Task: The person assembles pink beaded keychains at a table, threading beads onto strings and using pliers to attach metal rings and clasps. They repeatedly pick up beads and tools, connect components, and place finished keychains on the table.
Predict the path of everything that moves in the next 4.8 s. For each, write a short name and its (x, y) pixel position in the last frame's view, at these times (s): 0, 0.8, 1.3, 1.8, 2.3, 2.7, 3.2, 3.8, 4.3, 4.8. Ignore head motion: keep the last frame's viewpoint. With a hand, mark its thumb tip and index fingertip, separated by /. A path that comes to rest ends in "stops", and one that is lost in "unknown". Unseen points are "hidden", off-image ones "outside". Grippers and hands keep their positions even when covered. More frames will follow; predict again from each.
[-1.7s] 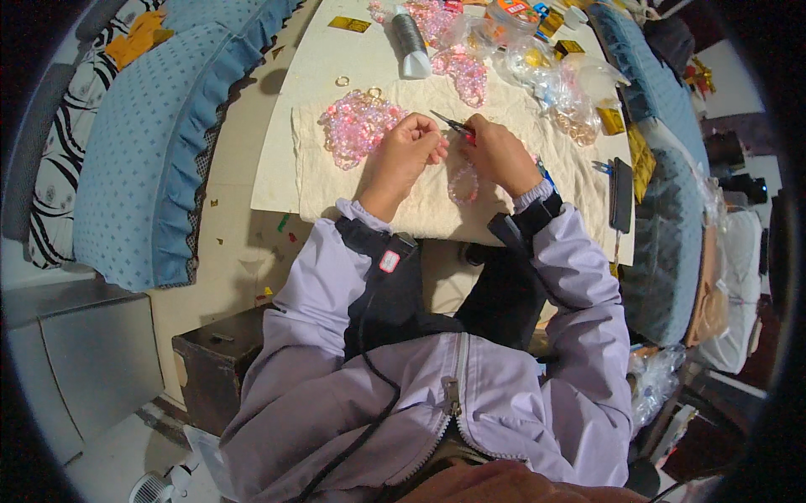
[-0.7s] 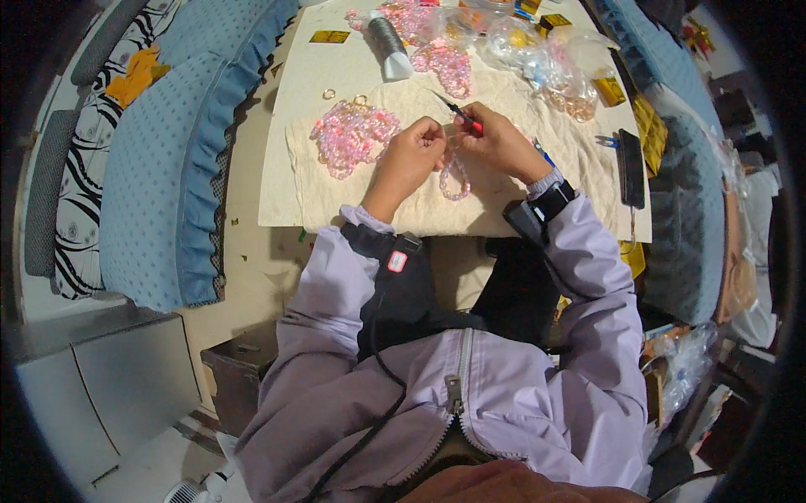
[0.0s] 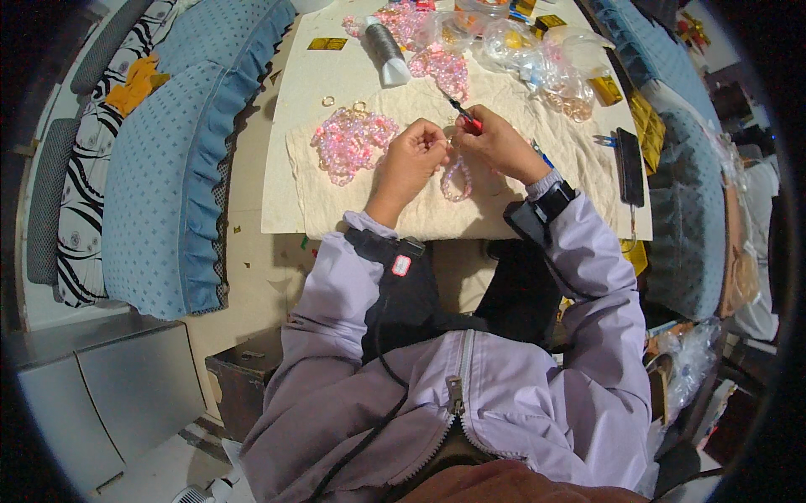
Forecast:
red-handled pliers: (467, 117) (467, 120) (471, 119) (452, 132) (455, 131) (456, 143) (468, 130) (489, 143) stops
pink beaded keychain with gold ring: (456, 175) (456, 173) (456, 171) (457, 173) (460, 175) (462, 175) (459, 169) (456, 171) (456, 171) (455, 158)
right hand: (457, 133)/(462, 126) (453, 138)/(462, 134) (457, 137)/(458, 119) (451, 147)/(449, 117) (458, 152)/(454, 119) (462, 153)/(457, 121) (471, 148)/(467, 118) (500, 151)/(496, 130) (499, 150)/(499, 133) (492, 154)/(492, 135)

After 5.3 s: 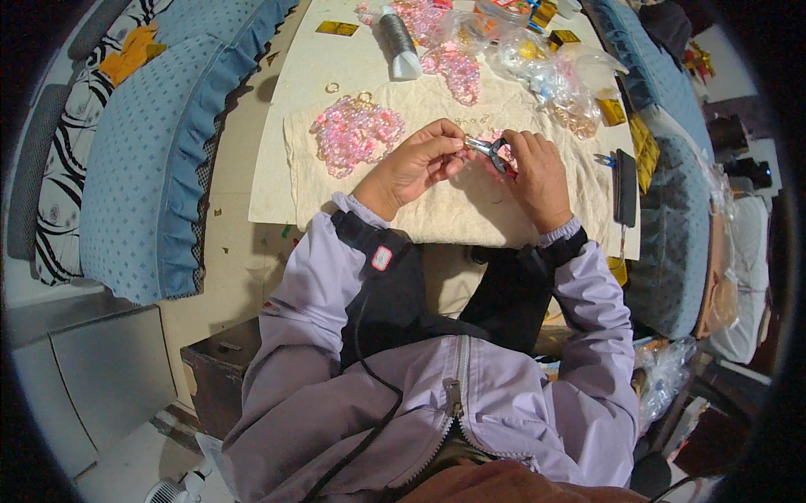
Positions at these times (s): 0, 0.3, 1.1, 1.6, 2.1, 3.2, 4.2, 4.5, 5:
left hand: (457, 142)/(459, 138) (460, 141)/(462, 138) (463, 149)/(469, 144) (468, 145)/(471, 143) (463, 143)/(466, 139) (460, 146)/(467, 145) stops

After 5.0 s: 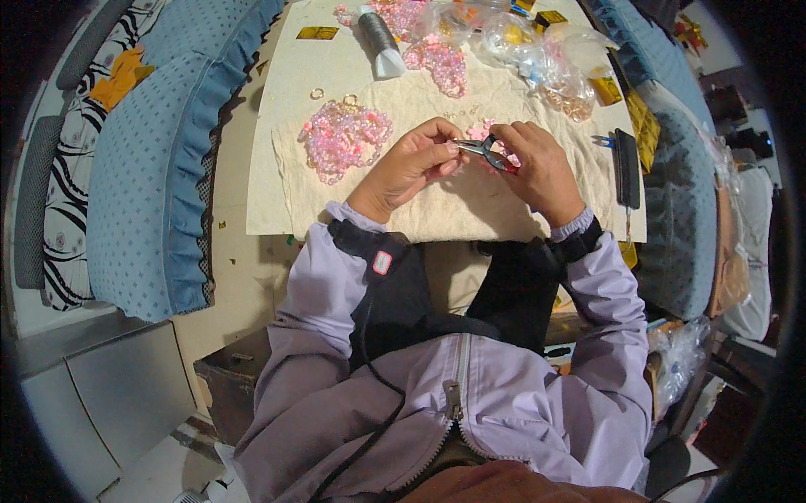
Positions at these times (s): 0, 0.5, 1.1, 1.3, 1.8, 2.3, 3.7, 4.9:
left hand: (454, 147)/(458, 139) (457, 150)/(460, 144) (458, 152)/(459, 146) (457, 153)/(459, 147) (457, 154)/(459, 148) (460, 158)/(461, 151) (460, 163)/(465, 155) (453, 152)/(464, 150)

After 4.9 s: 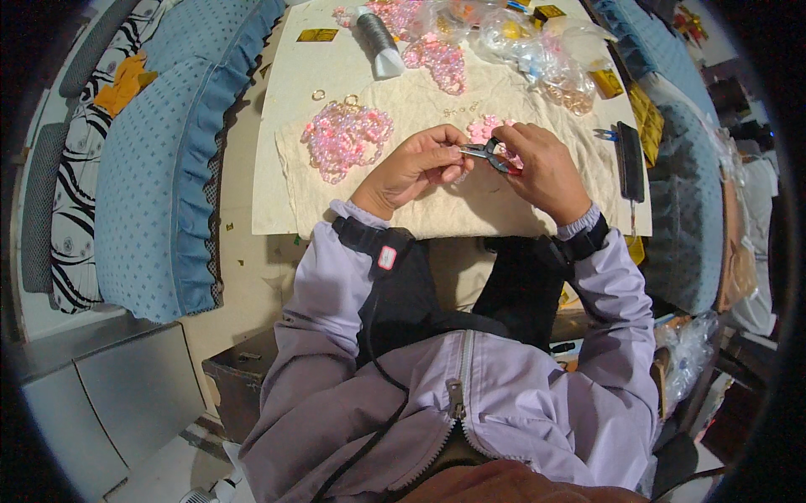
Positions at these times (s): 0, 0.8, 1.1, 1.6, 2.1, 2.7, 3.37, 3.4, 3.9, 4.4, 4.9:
red-handled pliers: (490, 152) (488, 151) (499, 147) (555, 138) (567, 146) (567, 146) hidden hidden hidden hidden hidden
pink beaded keychain with gold ring: (460, 171) (461, 170) (462, 169) (462, 163) (478, 154) (477, 163) (516, 173) (516, 174) (525, 177) (518, 173) (522, 183)
left hand: (454, 149)/(464, 146) (455, 148)/(461, 146) (454, 145)/(461, 143) (467, 137)/(476, 138) (473, 132)/(480, 133) (475, 136)/(485, 136) (500, 163)/(497, 148) (498, 162)/(498, 147) (495, 158)/(503, 130) (505, 160)/(511, 144) (513, 162)/(516, 149)
right hand: (501, 161)/(499, 137) (493, 160)/(497, 145) (504, 158)/(509, 139) (533, 141)/(546, 121) (482, 136)/(473, 135) (479, 141)/(473, 135) (527, 145)/(530, 135) (529, 145)/(532, 135) (541, 140)/(544, 123) (535, 132)/(539, 116) (543, 133)/(544, 115)

